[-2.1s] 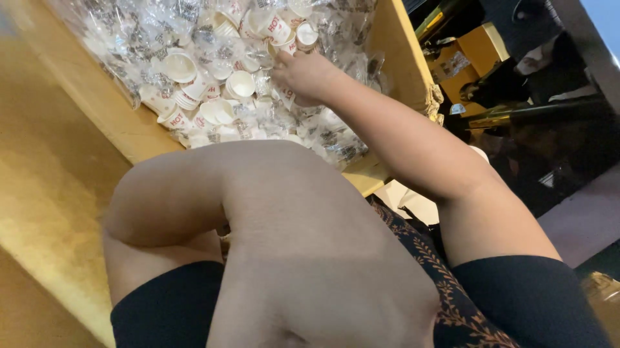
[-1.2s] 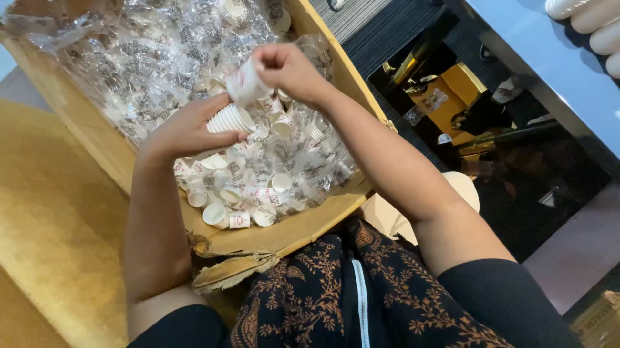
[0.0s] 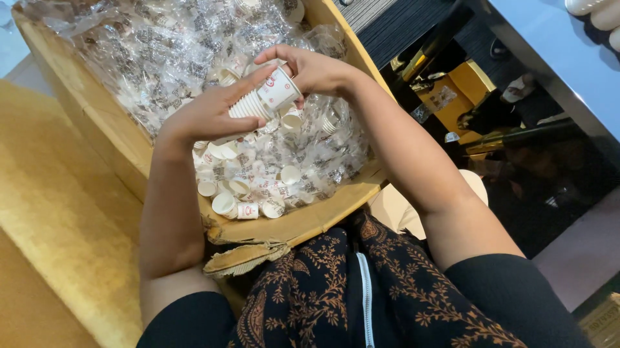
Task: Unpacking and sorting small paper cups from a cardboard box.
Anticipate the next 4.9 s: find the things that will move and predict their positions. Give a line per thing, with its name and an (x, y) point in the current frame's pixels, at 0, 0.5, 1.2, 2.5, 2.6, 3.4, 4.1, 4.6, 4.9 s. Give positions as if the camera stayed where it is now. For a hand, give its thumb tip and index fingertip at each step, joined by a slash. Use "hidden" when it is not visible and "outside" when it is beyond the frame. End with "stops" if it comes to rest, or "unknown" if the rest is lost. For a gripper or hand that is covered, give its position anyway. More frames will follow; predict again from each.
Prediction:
stack of nested white paper cups: (249, 106) (247, 95) (223, 76) (259, 90) (259, 89) (233, 79) (233, 82) (233, 81) (238, 92)
crumpled clear plastic wrappers: (315, 155) (315, 155) (315, 155) (301, 173) (298, 173) (300, 164) stops
left hand: (260, 126)/(271, 67) (257, 113)/(262, 80) (242, 92)/(232, 32) (272, 109)/(267, 69) (271, 110)/(266, 69) (249, 96)/(240, 56) (248, 98)/(242, 60) (248, 98)/(241, 58) (255, 105)/(255, 54)
right hand: (277, 99)/(259, 66) (268, 99)/(261, 81) (287, 30)/(277, 12) (309, 151)/(311, 140) (310, 157)/(307, 142) (284, 115)/(285, 110) (291, 120)/(292, 109) (269, 67)/(287, 68) (253, 70)/(257, 90)

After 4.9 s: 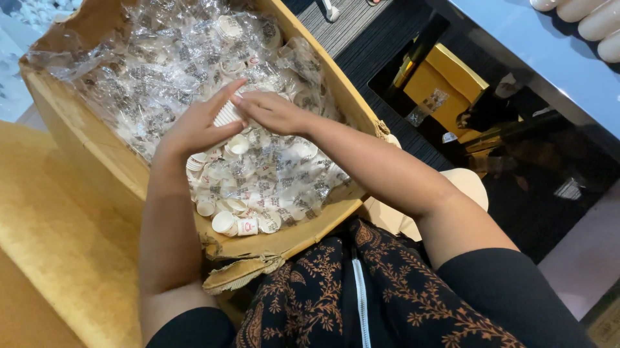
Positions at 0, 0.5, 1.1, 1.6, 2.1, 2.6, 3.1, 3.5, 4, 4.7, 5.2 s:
stack of nested white paper cups: (229, 114) (241, 106) (234, 104) (236, 104) (244, 106) (244, 111) (245, 112) (241, 108) (241, 109) (240, 109) (239, 114)
crumpled clear plastic wrappers: (293, 179) (291, 184) (286, 176) (286, 176) (283, 184) (282, 187) stops
left hand: (245, 125)/(242, 79) (253, 120)/(248, 80) (245, 120)/(240, 81) (249, 121)/(239, 80) (255, 124)/(252, 82) (254, 128)/(253, 88) (256, 129)/(256, 90) (250, 126)/(249, 84) (250, 127)/(247, 84) (250, 127)/(248, 85) (254, 128)/(248, 96)
right hand: (240, 93)/(247, 111) (283, 145)/(281, 138) (309, 147)/(306, 123) (234, 95)/(224, 68) (292, 162)/(293, 158) (276, 150)/(286, 139) (308, 151)/(298, 143) (299, 132)/(273, 109) (285, 118)/(265, 105) (284, 133)/(265, 100) (244, 87)/(229, 68)

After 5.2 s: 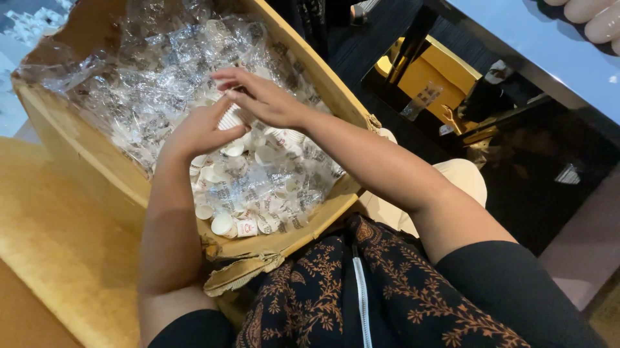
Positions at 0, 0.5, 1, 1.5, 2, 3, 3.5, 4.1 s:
stack of nested white paper cups: (231, 116) (241, 114) (235, 114) (229, 103) (237, 105) (228, 102) (233, 100) (237, 103)
small white paper cup with red print: hidden hidden hidden hidden hidden (259, 85) (252, 67) (246, 74)
left hand: (246, 129)/(239, 98) (248, 131)/(246, 88) (242, 131)/(241, 91) (240, 118)/(227, 69) (247, 123)/(241, 75) (237, 120)/(226, 74) (242, 118)/(233, 71) (247, 121)/(237, 73)
right hand: (233, 88)/(217, 70) (291, 140)/(291, 136) (284, 119)/(284, 112) (240, 82)/(244, 95) (281, 150)/(274, 143) (255, 105)/(253, 79) (257, 52)/(251, 45) (247, 69)/(236, 56)

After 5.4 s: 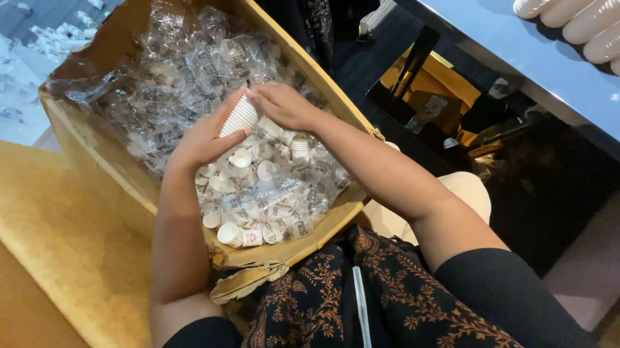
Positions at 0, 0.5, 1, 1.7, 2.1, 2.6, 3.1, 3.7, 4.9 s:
stack of nested white paper cups: (239, 117) (236, 105) (231, 104) (234, 109) (232, 114) (237, 107) (237, 109) (232, 111) (233, 106)
left hand: (247, 132)/(238, 88) (241, 123)/(231, 79) (237, 123)/(228, 79) (239, 127)/(231, 86) (241, 130)/(234, 85) (243, 126)/(233, 79) (243, 128)/(235, 83) (240, 131)/(230, 86) (237, 128)/(229, 83)
right hand: (253, 88)/(257, 98) (290, 170)/(289, 165) (287, 138)/(289, 128) (266, 64)/(271, 72) (251, 88)/(244, 94) (292, 153)/(291, 153) (281, 145)/(284, 144) (249, 89)/(245, 98) (273, 70)/(258, 60)

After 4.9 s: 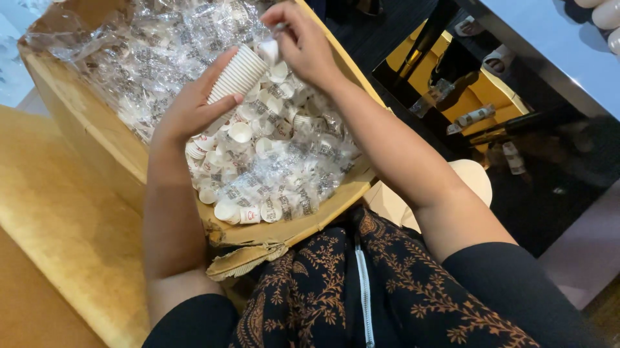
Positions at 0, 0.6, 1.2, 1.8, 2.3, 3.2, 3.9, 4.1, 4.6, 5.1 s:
stack of nested white paper cups: (236, 77) (248, 95) (249, 94) (287, 106) outside outside outside stops
left hand: (240, 102)/(232, 50) (254, 109)/(247, 63) (263, 104)/(250, 56) (251, 54)/(294, 77) outside/(563, 45) (427, 97)/(446, 53) (245, 155)/(243, 127) (258, 163)/(260, 145) (234, 146)/(229, 136) (239, 134)/(230, 124)
right hand: (280, 40)/(265, 28) (257, 58)/(240, 46) (254, 62)/(237, 30) (274, 153)/(261, 87) (537, 60)/(575, 27) (591, 8)/outside (255, 128)/(251, 113) (269, 123)/(264, 116) (270, 91)/(266, 81) (277, 112)/(267, 94)

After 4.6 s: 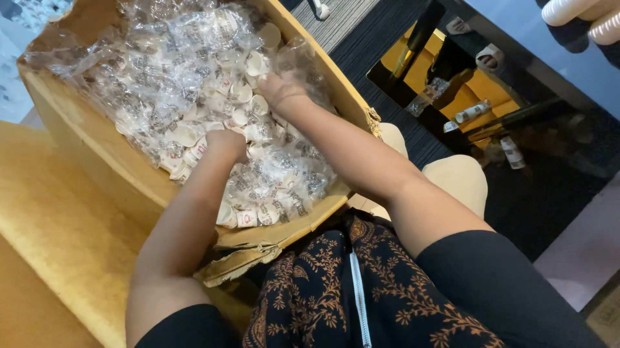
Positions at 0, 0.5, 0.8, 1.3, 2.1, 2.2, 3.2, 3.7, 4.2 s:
left hand: (241, 159)/(235, 149) (246, 147)/(236, 137) (247, 149)/(239, 122) (235, 162)/(228, 133) (242, 169)/(232, 137) (238, 172)/(233, 133) (238, 130)/(221, 97) (235, 139)/(207, 100) (235, 136)/(220, 107)
right hand: (274, 104)/(270, 94) (282, 125)/(272, 106) (264, 110)/(254, 88) (259, 108)/(263, 104) (258, 111)/(264, 107) (258, 111)/(264, 107) (246, 100)/(259, 100) (251, 101)/(262, 100) (253, 101)/(263, 99)

